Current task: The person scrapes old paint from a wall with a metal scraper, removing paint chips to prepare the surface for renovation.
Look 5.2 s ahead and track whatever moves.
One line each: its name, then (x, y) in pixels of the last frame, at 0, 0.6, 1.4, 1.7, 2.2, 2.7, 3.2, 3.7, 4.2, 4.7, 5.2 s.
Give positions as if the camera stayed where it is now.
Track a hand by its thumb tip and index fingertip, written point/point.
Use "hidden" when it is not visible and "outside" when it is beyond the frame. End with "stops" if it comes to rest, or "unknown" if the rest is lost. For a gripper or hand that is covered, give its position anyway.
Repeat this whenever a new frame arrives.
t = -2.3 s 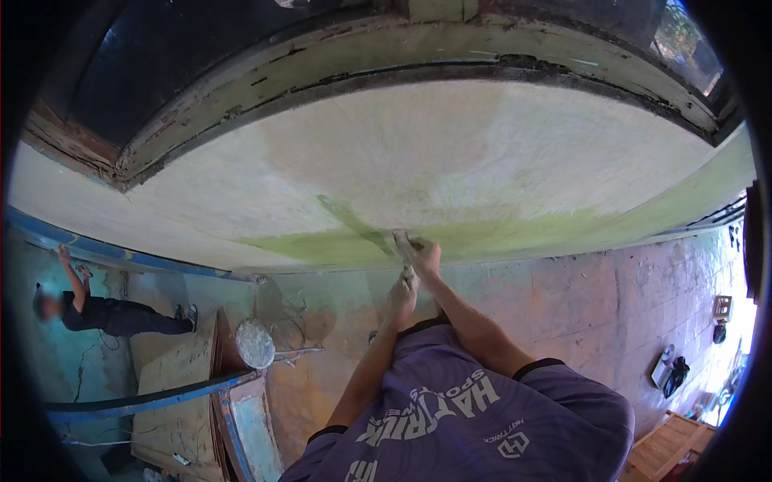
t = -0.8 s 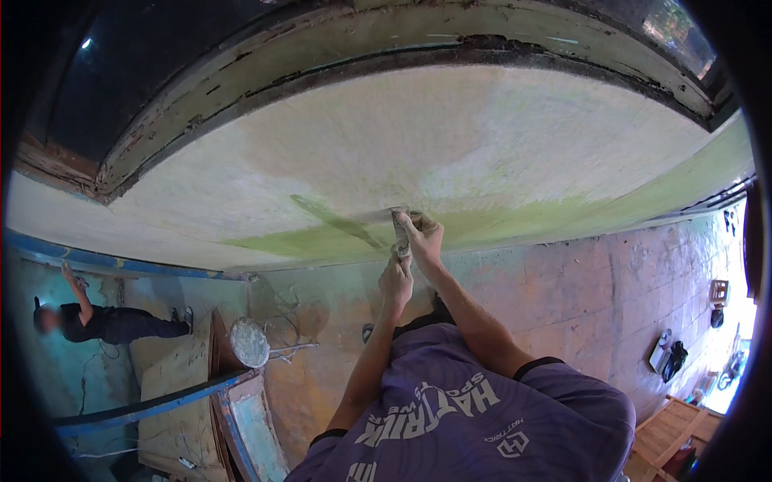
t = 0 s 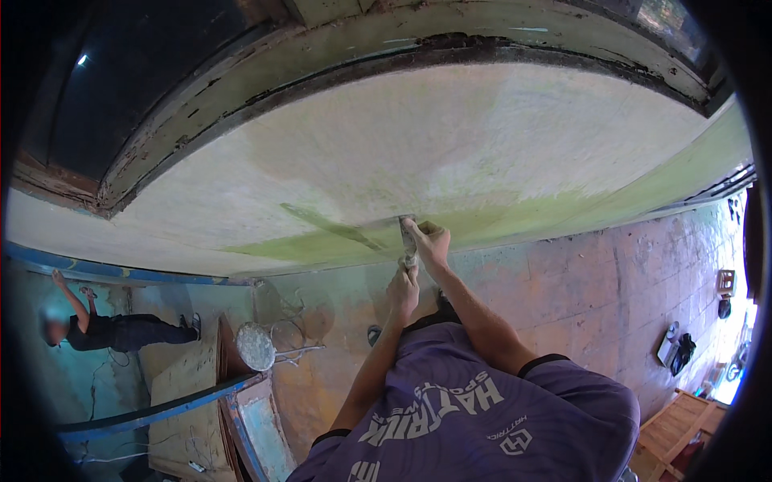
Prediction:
metal paint scraper: (408, 243) (415, 245) (411, 239) (406, 237) (415, 238) (405, 249) (403, 246) (408, 237) (397, 249) (388, 244) (391, 240)
left hand: (415, 267)/(407, 268) (421, 264)/(410, 262) (419, 261)/(411, 261) (414, 259)/(406, 260) (423, 259)/(416, 262) (410, 273)/(402, 271) (410, 270)/(405, 272) (415, 261)/(410, 262) (401, 273)/(394, 275) (396, 270)/(389, 270) (398, 264)/(392, 265)
right hand: (407, 223)/(414, 238) (414, 225)/(421, 235) (411, 222)/(418, 226) (405, 217)/(411, 227) (414, 220)/(418, 229) (404, 235)/(412, 237) (403, 229)/(410, 235) (408, 217)/(412, 226) (393, 231)/(403, 236) (386, 229)/(395, 240) (389, 222)/(398, 234)

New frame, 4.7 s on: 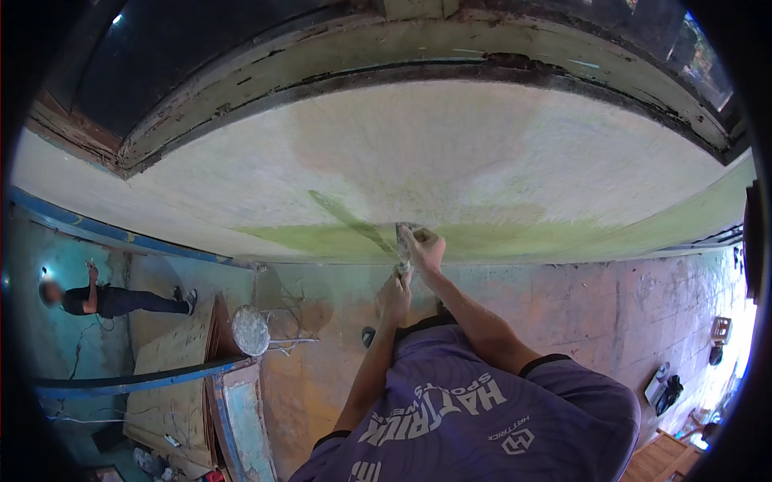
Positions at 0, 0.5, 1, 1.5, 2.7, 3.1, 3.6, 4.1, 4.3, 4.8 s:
metal paint scraper: (403, 247) (406, 243) (404, 253) (410, 250) (418, 246) (415, 244) (405, 256) (413, 247) (416, 254) (427, 252)
left hand: (407, 274)/(399, 273) (409, 267)/(403, 269) (406, 277)/(400, 277) (414, 276)/(409, 278) (423, 273)/(416, 275) (417, 272)/(408, 274) (406, 281)/(401, 281) (416, 276)/(409, 278) (416, 281)/(409, 284) (430, 281)/(421, 284)
right hand: (404, 231)/(411, 244) (409, 225)/(415, 238) (405, 232)/(413, 245) (411, 233)/(419, 243) (420, 227)/(424, 239) (417, 227)/(422, 241) (406, 234)/(415, 248) (414, 228)/(421, 243) (418, 232)/(423, 244) (429, 230)/(435, 245)

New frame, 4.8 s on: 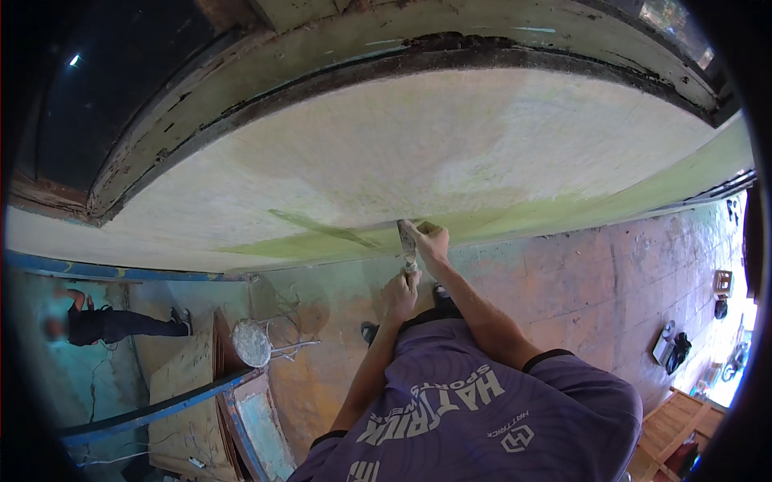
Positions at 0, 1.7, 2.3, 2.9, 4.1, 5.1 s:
metal paint scraper: (408, 245) (418, 243) (416, 239) (424, 244) (414, 246) (406, 242)
right hand: (406, 223)/(414, 237) (416, 224)/(424, 238) (417, 223)/(426, 241) (422, 225)/(428, 243) (412, 227)/(422, 241) (406, 226)/(419, 241)

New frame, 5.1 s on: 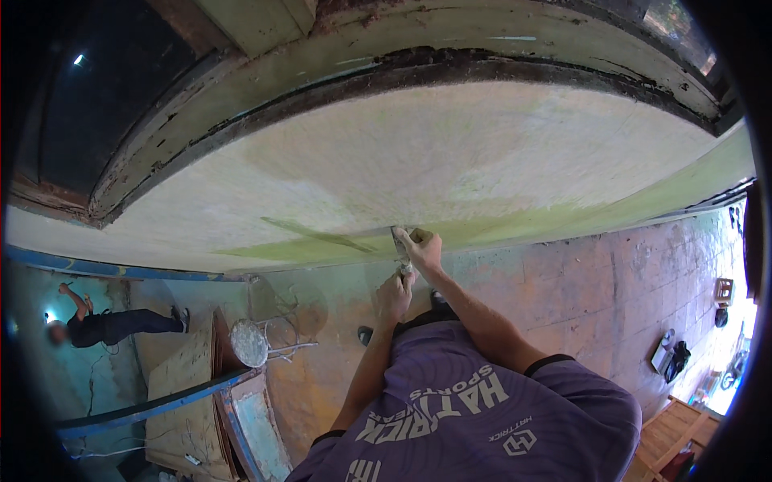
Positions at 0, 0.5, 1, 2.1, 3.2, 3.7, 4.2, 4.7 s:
metal paint scraper: (401, 249) (410, 254) (417, 251) (423, 245) (433, 247) (436, 249) (434, 245) (425, 249)
left hand: (411, 277)/(405, 278) (413, 278)/(405, 282) (424, 278)/(414, 282) (432, 273)/(422, 277) (440, 272)/(431, 275) (440, 274)/(430, 276) (439, 270)/(430, 272) (431, 276)/(420, 281)
right hand: (401, 234)/(414, 249) (405, 236)/(415, 249) (416, 231)/(425, 249) (422, 222)/(430, 240) (437, 225)/(441, 243) (440, 226)/(447, 243) (436, 223)/(444, 239) (427, 230)/(435, 244)

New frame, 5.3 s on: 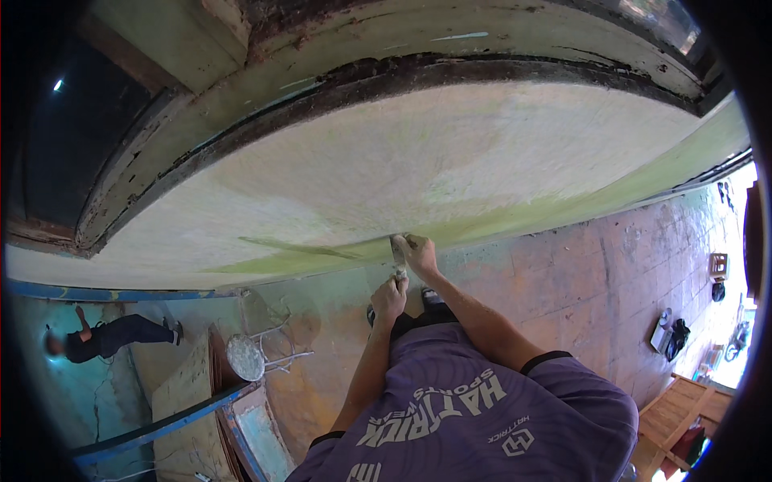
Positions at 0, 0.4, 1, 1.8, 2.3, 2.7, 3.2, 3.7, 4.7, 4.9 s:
metal paint scraper: (398, 258) (407, 253) (406, 255) (408, 252) (417, 249) (414, 248) (401, 258) (392, 258) (400, 267) (396, 277)
left hand: (406, 279)/(397, 285) (417, 275)/(406, 281) (412, 277)/(402, 282) (416, 276)/(406, 278) (424, 275)/(414, 280) (421, 273)/(411, 278) (408, 281)/(399, 285) (401, 281)/(392, 284) (393, 292)/(385, 295) (398, 301)/(393, 304)
right hand: (399, 237)/(409, 249) (408, 232)/(414, 246) (404, 234)/(410, 246) (408, 231)/(414, 244) (415, 229)/(421, 243) (412, 229)/(418, 241) (399, 236)/(408, 248) (391, 237)/(400, 246) (406, 247)/(404, 261) (402, 257)/(398, 267)

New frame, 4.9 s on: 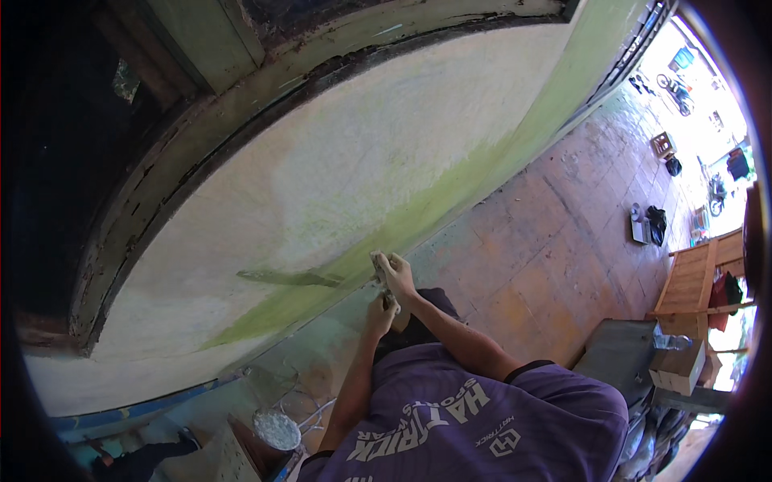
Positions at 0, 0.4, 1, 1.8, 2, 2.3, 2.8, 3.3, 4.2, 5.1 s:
metal paint scraper: (382, 277) (384, 263) (400, 241) (394, 246) (395, 249) (393, 247) (395, 248) (394, 248) (394, 237) (384, 251)
left hand: (394, 299)/(391, 304) (402, 288)/(400, 293) (417, 261)/(415, 270) (409, 264)/(401, 273) (409, 265)/(398, 273) (407, 262)/(396, 267) (407, 263)/(396, 272) (406, 264)/(394, 271) (409, 252)/(398, 259) (399, 263)/(390, 273)
right hand: (381, 254)/(380, 266) (376, 243)/(376, 250) (393, 221)/(395, 230) (390, 228)/(393, 236) (391, 230)/(398, 236) (388, 228)/(394, 233) (388, 228)/(396, 233) (389, 229)/(395, 232) (391, 219)/(394, 220) (378, 231)/(382, 232)

